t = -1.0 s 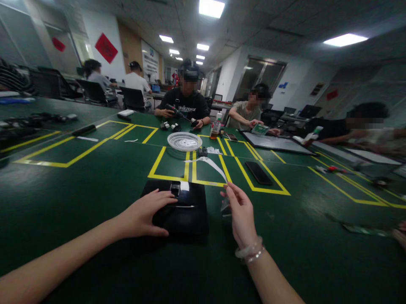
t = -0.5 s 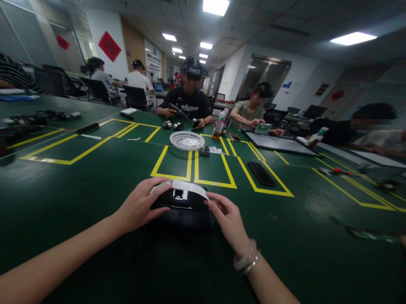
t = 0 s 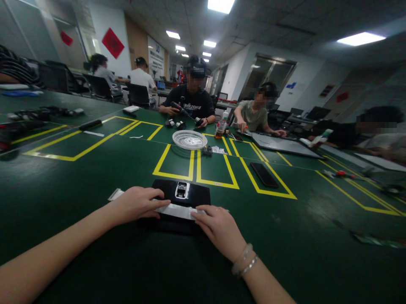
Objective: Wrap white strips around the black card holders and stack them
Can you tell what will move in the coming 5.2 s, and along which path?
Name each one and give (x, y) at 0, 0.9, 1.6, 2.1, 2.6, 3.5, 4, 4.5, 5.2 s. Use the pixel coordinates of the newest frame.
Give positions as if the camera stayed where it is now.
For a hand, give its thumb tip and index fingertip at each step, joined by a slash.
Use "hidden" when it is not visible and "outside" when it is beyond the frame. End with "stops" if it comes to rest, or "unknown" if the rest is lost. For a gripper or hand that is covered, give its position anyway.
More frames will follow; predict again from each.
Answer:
black glossy rectangular holder: (180, 205) (182, 207) (114, 159) (45, 168) (51, 168) (51, 168) (53, 168) (83, 163) (180, 209)
white flat ribbon strip: (167, 209) (170, 210) (104, 170) (55, 171) (60, 180) (173, 208) (205, 174) (223, 176) (220, 176)
left hand: (154, 211)/(169, 201) (169, 232)/(184, 198) (124, 174)/(119, 158) (80, 166)/(57, 164) (80, 169)/(67, 172) (155, 203)/(162, 187) (81, 165)/(54, 161) (100, 170)/(95, 159) (168, 234)/(184, 202)
right hand: (199, 221)/(191, 214) (198, 220)/(191, 205) (203, 216)/(197, 206) (202, 218)/(196, 210) (203, 218)/(197, 210) (197, 224)/(199, 219) (226, 193)/(222, 189) (229, 193)/(227, 189) (221, 197)/(221, 184)

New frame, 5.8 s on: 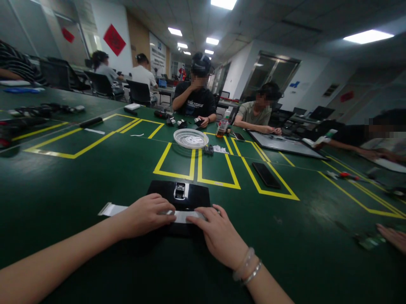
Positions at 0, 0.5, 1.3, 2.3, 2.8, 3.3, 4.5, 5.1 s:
black glossy rectangular holder: (179, 207) (178, 207) (164, 189) (55, 165) (55, 166) (55, 166) (54, 165) (166, 202)
white flat ribbon strip: (166, 215) (167, 214) (151, 197) (65, 169) (64, 182) (139, 184) (196, 189) (211, 183)
left hand: (168, 218)/(177, 218) (169, 226)/(177, 216) (159, 210)/(167, 184) (87, 167)/(69, 162) (86, 169)/(69, 166) (144, 188)/(152, 178) (84, 171)/(70, 168) (149, 222)/(165, 194)
right hand: (207, 226)/(186, 217) (195, 228)/(186, 220) (206, 215)/(198, 203) (204, 219)/(198, 216) (203, 219)/(198, 215) (200, 224)/(194, 218) (215, 204)/(212, 200) (223, 198)/(220, 192)

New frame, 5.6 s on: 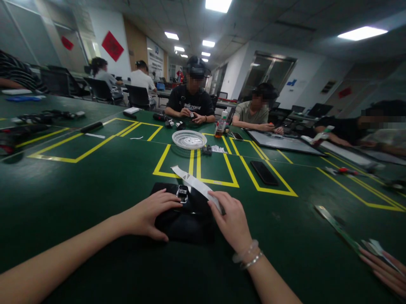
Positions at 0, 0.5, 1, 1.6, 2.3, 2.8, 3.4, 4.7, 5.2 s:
black glossy rectangular holder: (181, 211) (181, 209) (181, 209) (177, 206) (76, 162) (70, 165) (63, 169) (61, 168) (147, 180)
white flat ribbon strip: (199, 186) (173, 216) (170, 216) (166, 211) (79, 168) (97, 170) (120, 173) (197, 187) (208, 181)
left hand: (166, 237)/(182, 205) (163, 218)/(176, 214) (166, 242)/(184, 206) (165, 229)/(180, 203) (100, 167)/(88, 160) unknown
right hand: (211, 202)/(207, 194) (200, 224)/(192, 220) (196, 227)/(191, 222) (207, 210)/(200, 205) (205, 213)/(199, 209) (204, 212)/(199, 210) (202, 215)/(196, 210) (215, 202)/(213, 198) (223, 195)/(221, 193)

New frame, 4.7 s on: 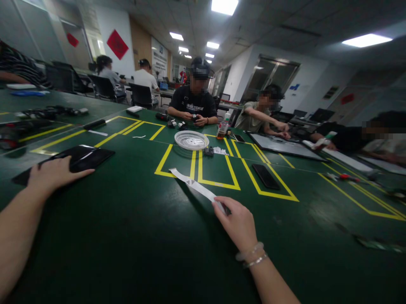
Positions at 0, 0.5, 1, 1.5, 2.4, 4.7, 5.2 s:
black glossy rectangular holder: (65, 165) (150, 180) (183, 214) (182, 213) (183, 213) (36, 168) (36, 168)
white flat ribbon strip: (199, 188) (210, 182) (202, 183) (176, 217) (169, 220) (159, 199) (183, 183)
left hand: (89, 173)/(83, 171) (143, 198)/(148, 179) (169, 241)/(185, 206) (165, 219)/(179, 219) (167, 248)/(185, 208) (146, 184)/(147, 178) (132, 172)/(129, 167)
right hand: (216, 204)/(215, 200) (225, 198)/(223, 195) (218, 201)/(215, 196) (200, 225)/(193, 220) (201, 223)/(191, 218) (198, 227)/(193, 215) (212, 205)/(212, 196)

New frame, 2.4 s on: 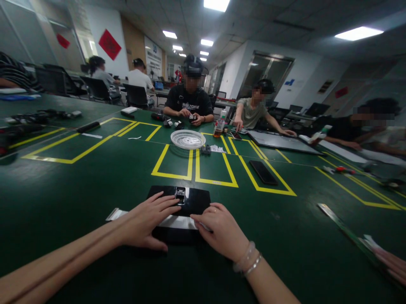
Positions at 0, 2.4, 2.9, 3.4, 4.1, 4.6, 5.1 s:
black glossy rectangular holder: (179, 214) (24, 175) (24, 175) (38, 175) (177, 212) (172, 210) (171, 210)
white flat ribbon strip: (166, 221) (156, 201) (179, 184) (221, 166) (208, 174) (167, 219) (163, 220)
left hand: (165, 250)/(183, 209) (142, 186)/(143, 180) (127, 174)/(124, 169) (81, 171)/(61, 180) (166, 239)/(180, 202) (161, 226)/(169, 222) (163, 242)/(180, 201)
right hand: (199, 223)/(189, 218) (196, 226)/(191, 215) (209, 204)/(209, 195) (234, 186)/(232, 184) (218, 194)/(217, 185) (200, 227)/(185, 222) (199, 219)/(191, 207)

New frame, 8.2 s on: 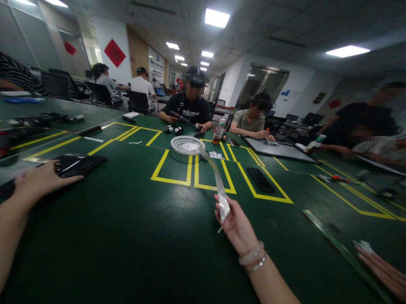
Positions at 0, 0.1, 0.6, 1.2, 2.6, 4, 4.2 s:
black glossy rectangular holder: (54, 173) (75, 169) (176, 215) (174, 218) (171, 216) (70, 171) (70, 171)
white flat ribbon strip: (216, 173) (218, 173) (219, 178) (168, 224) (159, 221) (78, 179) (106, 177)
left hand: (88, 171)/(63, 161) (99, 172)/(81, 160) (158, 242)/(176, 203) (167, 245)/(172, 235) (162, 242)/(179, 208) (99, 172)/(83, 174) (122, 177)/(116, 175)
right hand: (225, 195)/(221, 194) (225, 195)/(221, 193) (217, 200)/(216, 190) (197, 236)/(191, 234) (200, 224)/(194, 222) stops

